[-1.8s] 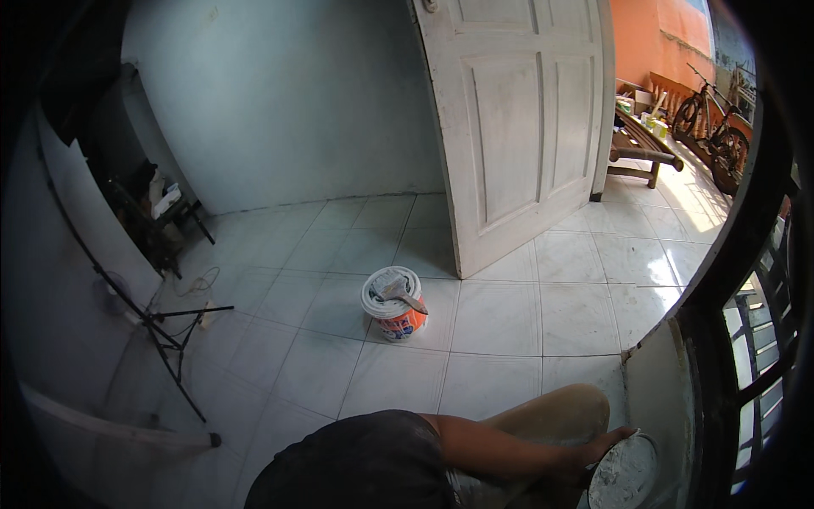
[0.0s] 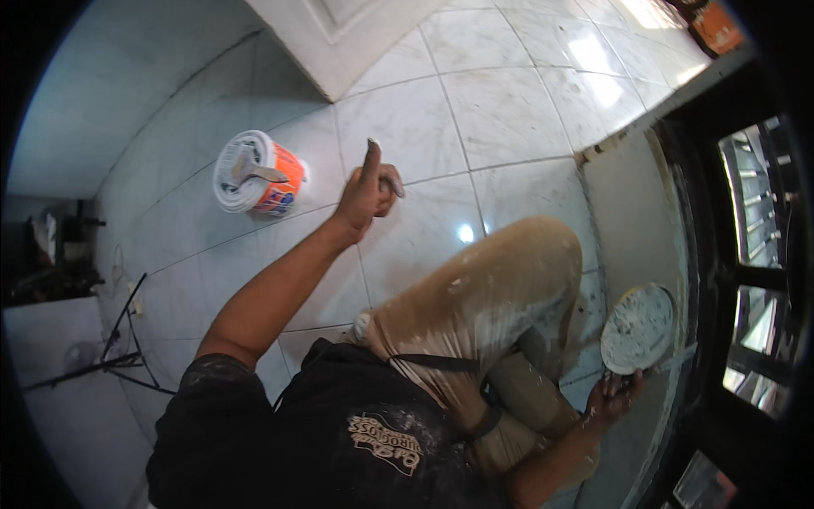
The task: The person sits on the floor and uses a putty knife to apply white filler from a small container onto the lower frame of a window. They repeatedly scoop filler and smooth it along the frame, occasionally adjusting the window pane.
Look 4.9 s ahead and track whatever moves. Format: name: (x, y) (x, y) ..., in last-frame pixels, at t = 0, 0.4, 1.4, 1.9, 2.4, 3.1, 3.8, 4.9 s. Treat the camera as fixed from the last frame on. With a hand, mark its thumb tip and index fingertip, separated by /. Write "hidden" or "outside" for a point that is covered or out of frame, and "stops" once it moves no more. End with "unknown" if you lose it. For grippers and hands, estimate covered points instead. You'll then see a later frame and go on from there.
small round container of white filler: (637, 328) (641, 337) (635, 338) (633, 338) (647, 350) (677, 419) (668, 408) (640, 284)
putty knife: (659, 363) (656, 382) (654, 385) (656, 388) (665, 396) (670, 394) (672, 395) (651, 374)
left hand: (368, 141)/(394, 195) (365, 128)/(401, 190) (380, 115)/(404, 173) (409, 105)/(418, 151) (525, 279)/(517, 208) (586, 134)/(577, 158) (662, 279)/(661, 298) (605, 213)/(633, 247)
right hand: (638, 376)/(648, 363) (640, 384)/(654, 370) (638, 383)/(638, 377) (634, 386)/(645, 376) (641, 390)/(642, 384) (650, 391)/(645, 389) (655, 399)/(661, 386) (646, 382)/(639, 368)

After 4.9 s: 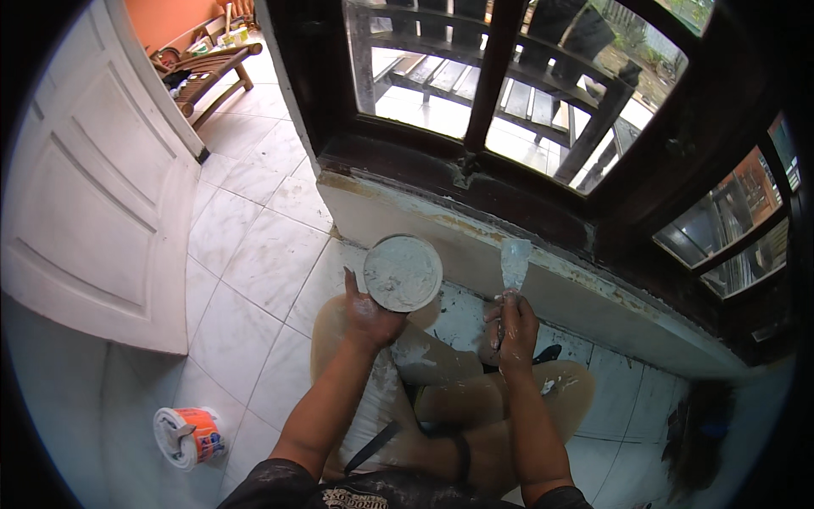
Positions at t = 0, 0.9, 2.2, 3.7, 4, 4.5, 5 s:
small round container of white filler: (403, 274) (445, 310) (482, 324) stops
putty knife: (511, 285) (528, 279) (526, 277) (540, 273) stops
left hand: (345, 267)/(393, 252) (420, 270)/(454, 289) (372, 170)/(385, 165) (458, 174)/(441, 172) (462, 152)/(448, 158) (461, 146)/(445, 149) (522, 79)/(504, 21)
right hand: (512, 295)/(499, 295) (524, 292)/(511, 291) (526, 290)/(510, 302) (539, 287)/(522, 293) (545, 288)/(528, 292) (541, 289)/(523, 298) (542, 289)/(523, 301)

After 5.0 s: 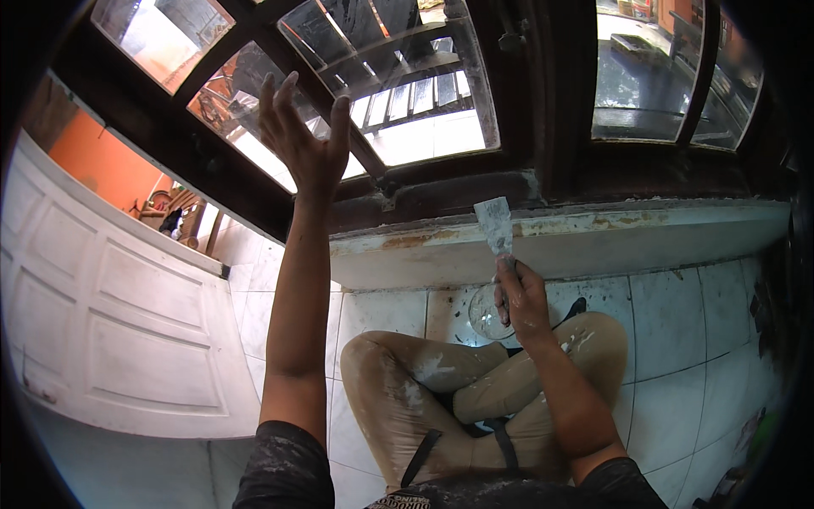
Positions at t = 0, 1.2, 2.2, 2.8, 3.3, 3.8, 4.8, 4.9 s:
putty knife: (501, 244) (540, 239) (543, 242) (539, 249) (562, 239) (558, 237) (548, 239) (551, 237)
left hand: (349, 104)/(296, 79) (516, 77)/(478, 24) (521, 119)/(514, 72) (295, 151)/(256, 133) (297, 160)/(255, 141) (292, 171)/(260, 154) (231, 167)/(223, 156) (229, 169)/(223, 157)
right hand: (502, 260)/(493, 279) (543, 257)/(519, 269) (552, 265)/(525, 266) (552, 273)/(528, 272) (566, 262)/(546, 257) (565, 259)/(545, 256) (556, 258)/(532, 260) (559, 257)/(535, 258)

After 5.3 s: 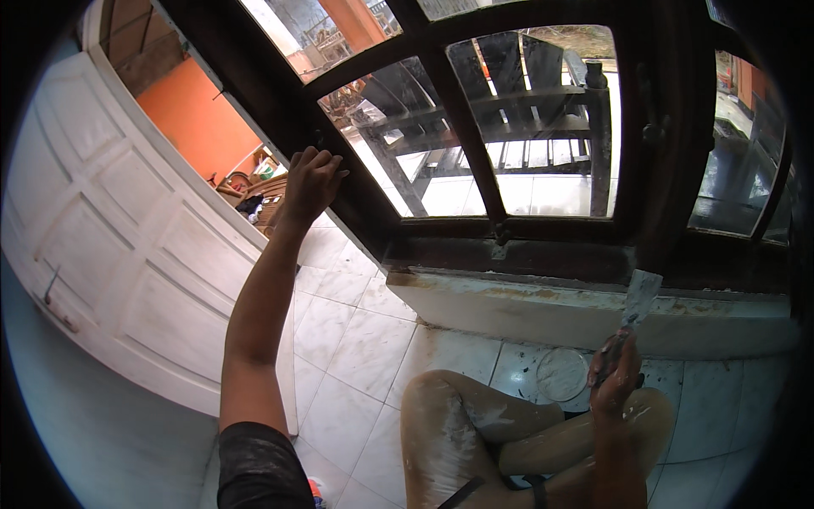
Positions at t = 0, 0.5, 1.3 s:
left hand: (345, 175)/(341, 158) (378, 188)/(353, 159) (495, 223)/(484, 237)

